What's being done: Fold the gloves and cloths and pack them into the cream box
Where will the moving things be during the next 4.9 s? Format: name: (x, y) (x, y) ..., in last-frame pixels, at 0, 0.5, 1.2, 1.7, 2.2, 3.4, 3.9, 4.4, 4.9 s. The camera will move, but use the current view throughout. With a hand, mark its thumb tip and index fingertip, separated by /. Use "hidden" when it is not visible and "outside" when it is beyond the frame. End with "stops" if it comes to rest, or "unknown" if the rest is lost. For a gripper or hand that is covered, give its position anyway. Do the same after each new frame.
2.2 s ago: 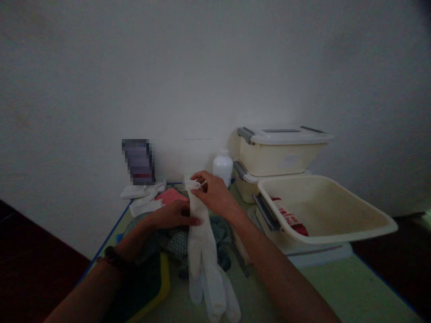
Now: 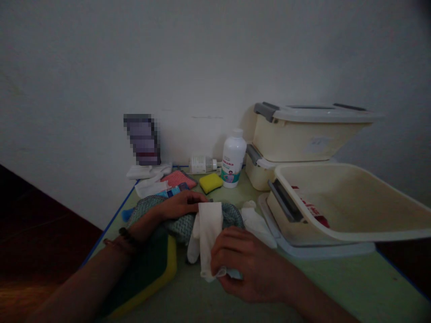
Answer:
white latex glove: (209, 237) (208, 237) (213, 241) (213, 242) (214, 240) (224, 216) (225, 210) (226, 208) (213, 206)
left hand: (208, 210)/(208, 211) (209, 212)/(206, 208) (205, 210)/(211, 204) (213, 211)/(216, 205) (217, 207)/(217, 210) (218, 208)/(223, 183) (219, 204)/(224, 183) (220, 199)/(225, 180) (212, 184)/(218, 184)
right hand: (221, 273)/(212, 275) (218, 274)/(210, 278) (227, 226)/(224, 221) (222, 217)/(223, 218) (234, 209)/(220, 213) (225, 222)/(219, 213) (236, 206)/(232, 199) (227, 215)/(233, 198) (229, 219)/(230, 221)

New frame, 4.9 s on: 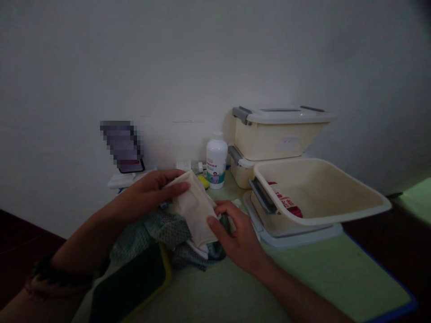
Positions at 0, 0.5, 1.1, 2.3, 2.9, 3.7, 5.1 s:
white latex glove: (195, 208) (193, 214) (193, 232) (211, 213) (211, 204) (206, 209) (206, 218)
left hand: (192, 187)/(199, 186) (196, 188)/(198, 194) (207, 204)/(201, 213) (208, 205)/(207, 190) (207, 210)/(210, 192) (205, 201)/(209, 198) (211, 202)/(213, 197)
right hand: (211, 219)/(213, 221) (206, 227)/(215, 213) (207, 228)/(208, 227) (223, 206)/(222, 203) (217, 214)/(224, 190) (219, 214)/(226, 186) (219, 214)/(218, 206)

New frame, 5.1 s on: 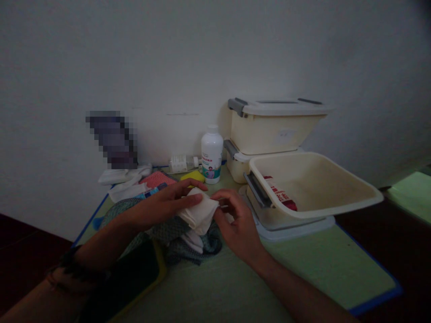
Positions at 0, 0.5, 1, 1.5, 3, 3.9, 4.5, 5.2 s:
white latex glove: (200, 213) (195, 221) (189, 229) (194, 227) (200, 208) (194, 226) (201, 215) (307, 169)
left hand: (205, 197)/(207, 192) (201, 214)/(207, 196) (201, 220)/(210, 200) (196, 235)/(213, 202) (202, 224)/(199, 220) (196, 211)/(193, 215) (204, 216)/(200, 209) (280, 198)/(287, 173)
right hand: (213, 209)/(212, 201) (212, 218)/(208, 210) (201, 242)/(198, 233) (208, 242)/(204, 236) (207, 206)/(206, 211) (193, 225)/(203, 226) (208, 212)/(204, 210) (309, 168)/(308, 167)

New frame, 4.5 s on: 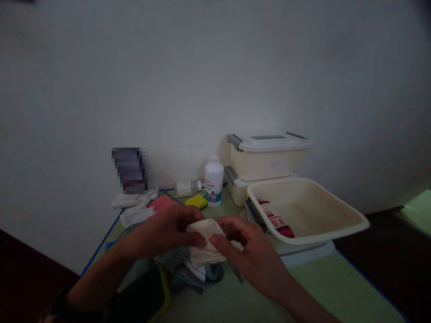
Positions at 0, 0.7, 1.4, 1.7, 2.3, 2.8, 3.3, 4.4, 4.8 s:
white latex glove: (206, 240) (288, 200) (276, 198) (244, 214) (231, 209) (233, 224) (235, 223) (289, 212) (289, 212)
open cream plastic box: (301, 216) (305, 216) (279, 219) (233, 234) (228, 226) (228, 245) (227, 243) (261, 232) (288, 219)
left hand: (208, 241)/(205, 235) (275, 225)/(280, 201) (229, 225)/(244, 231) (185, 238)/(199, 248) (183, 190)/(187, 190) (194, 207)/(192, 202) (197, 206)/(193, 201) (214, 196)/(218, 187) (244, 194)/(248, 182)
right hand: (212, 238)/(209, 236) (300, 196)/(300, 195) (292, 191)/(288, 190) (250, 209)/(248, 207) (238, 204)/(237, 203) (237, 223)/(230, 219) (237, 216)/(234, 217) (302, 208)/(284, 191) (322, 191)/(308, 190)

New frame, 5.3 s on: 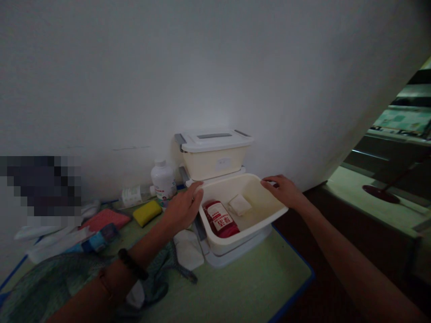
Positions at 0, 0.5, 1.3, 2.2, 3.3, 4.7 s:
white latex glove: (188, 249) (188, 251) (108, 251) (133, 252) (138, 258) (138, 244)
left hand: (201, 190)/(202, 184) (188, 226)/(189, 226) (132, 228)/(132, 231) (131, 225)/(133, 234) (121, 232)/(127, 246) (126, 223)/(120, 223)
right hand: (263, 182)/(260, 182) (230, 198)/(225, 198) (135, 258)/(127, 236) (152, 238)/(157, 239) (162, 240)/(146, 233) (165, 249)/(147, 243)

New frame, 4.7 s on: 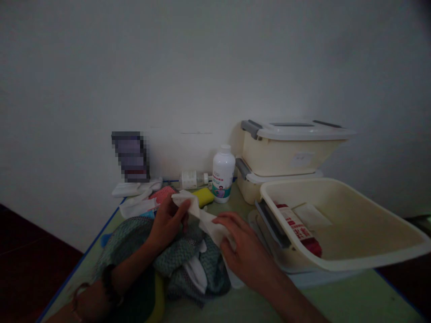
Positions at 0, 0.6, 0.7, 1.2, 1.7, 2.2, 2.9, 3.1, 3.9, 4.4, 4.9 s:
white latex glove: (210, 226) (212, 233) (211, 233) (211, 222) (169, 228) (184, 235) (211, 201) (189, 194) (165, 218) (176, 201) (146, 186)
left hand: (192, 201)/(185, 200) (200, 231)/(208, 227) (198, 229)/(204, 228) (202, 240)/(202, 226) (161, 192)/(164, 198) (165, 199)/(181, 211) (187, 168)/(178, 170) (171, 147)/(168, 157) (120, 133)/(123, 122) (124, 129)/(127, 122) (100, 123)/(108, 131)
right hand: (226, 239)/(210, 226) (219, 228)/(218, 213) (216, 234)/(217, 215) (222, 226)/(213, 232) (171, 176)/(175, 169) (188, 187)/(175, 189) (233, 145)/(218, 151) (198, 175)/(198, 163) (184, 199)/(183, 197) (191, 167)/(183, 170) (178, 188)/(175, 207)

